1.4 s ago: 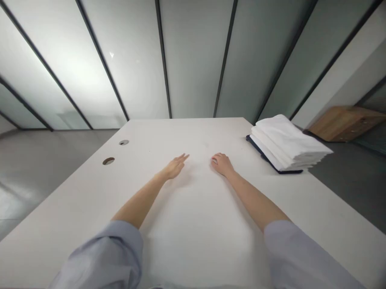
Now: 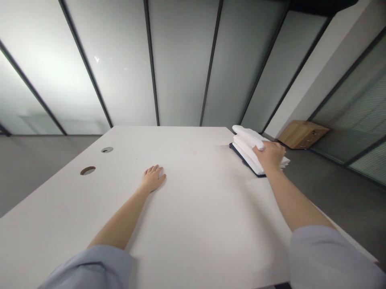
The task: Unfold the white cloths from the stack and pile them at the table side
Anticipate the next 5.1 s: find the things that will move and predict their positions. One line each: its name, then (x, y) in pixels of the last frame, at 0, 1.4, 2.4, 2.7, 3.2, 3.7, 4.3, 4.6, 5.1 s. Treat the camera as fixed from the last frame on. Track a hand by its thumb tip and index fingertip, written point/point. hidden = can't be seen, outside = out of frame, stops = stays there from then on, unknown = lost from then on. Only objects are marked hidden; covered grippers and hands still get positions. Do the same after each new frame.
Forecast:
white cloth: (253, 139) (183, 169) (180, 174) (180, 178) (180, 193) (181, 187) (190, 172) (188, 173) (167, 173)
left hand: (164, 176)/(163, 169) (168, 180)/(174, 173) (146, 159)/(142, 156) (165, 173)/(163, 167) (178, 185)/(184, 169) (163, 172)/(164, 170) (163, 169)/(161, 162) (179, 186)/(173, 161) (156, 176)/(159, 173)
right hand: (255, 147)/(258, 146) (195, 173)/(195, 169) (215, 161)/(213, 159) (200, 174)/(199, 169) (185, 185)/(180, 186) (192, 179)/(190, 172) (213, 160)/(216, 161) unknown

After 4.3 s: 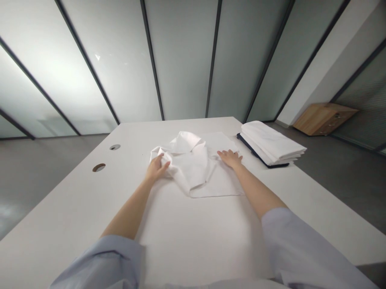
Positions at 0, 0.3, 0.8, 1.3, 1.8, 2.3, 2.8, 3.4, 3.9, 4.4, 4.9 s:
white cloth: (194, 165) (192, 166) (171, 167) (91, 175) (91, 180) stops
white cloth: (273, 140) (273, 140) (273, 140) (273, 140) (273, 140) (267, 136) (197, 153) (192, 156) (192, 166) (190, 166) (194, 171)
left hand: (167, 163)/(165, 156) (184, 178)/(177, 154) (161, 170)/(164, 167) (112, 171)/(98, 167) (150, 155)/(147, 142) (188, 167)/(191, 165) (191, 165)/(188, 155) (181, 163)/(182, 163) (167, 155)/(161, 150) (158, 153)/(159, 151) (181, 165)/(176, 161)

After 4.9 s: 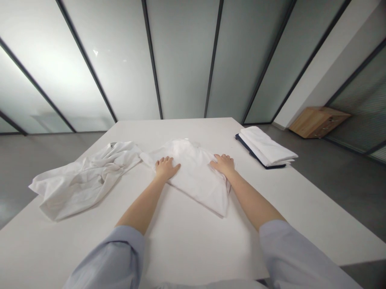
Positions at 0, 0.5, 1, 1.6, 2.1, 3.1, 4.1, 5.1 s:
white cloth: (192, 172) (194, 175) (194, 173) (202, 166) (197, 171) (105, 159) (97, 164) (97, 164)
white cloth: (268, 144) (268, 144) (268, 144) (268, 144) (268, 144) (268, 144) (264, 144) (194, 153)
left hand: (179, 165)/(174, 160) (184, 167)/(185, 152) (182, 165)/(185, 162) (181, 163)/(177, 170) (191, 178)/(193, 158) (112, 159)/(97, 152) (190, 172)/(190, 166) (197, 179)/(197, 165)
right hand: (212, 162)/(215, 157) (191, 176)/(189, 177) (205, 161)/(201, 159) (222, 151)/(223, 152) (194, 167)/(190, 173) (218, 155)/(217, 158) (280, 151)/(283, 151) (205, 160)/(202, 158)

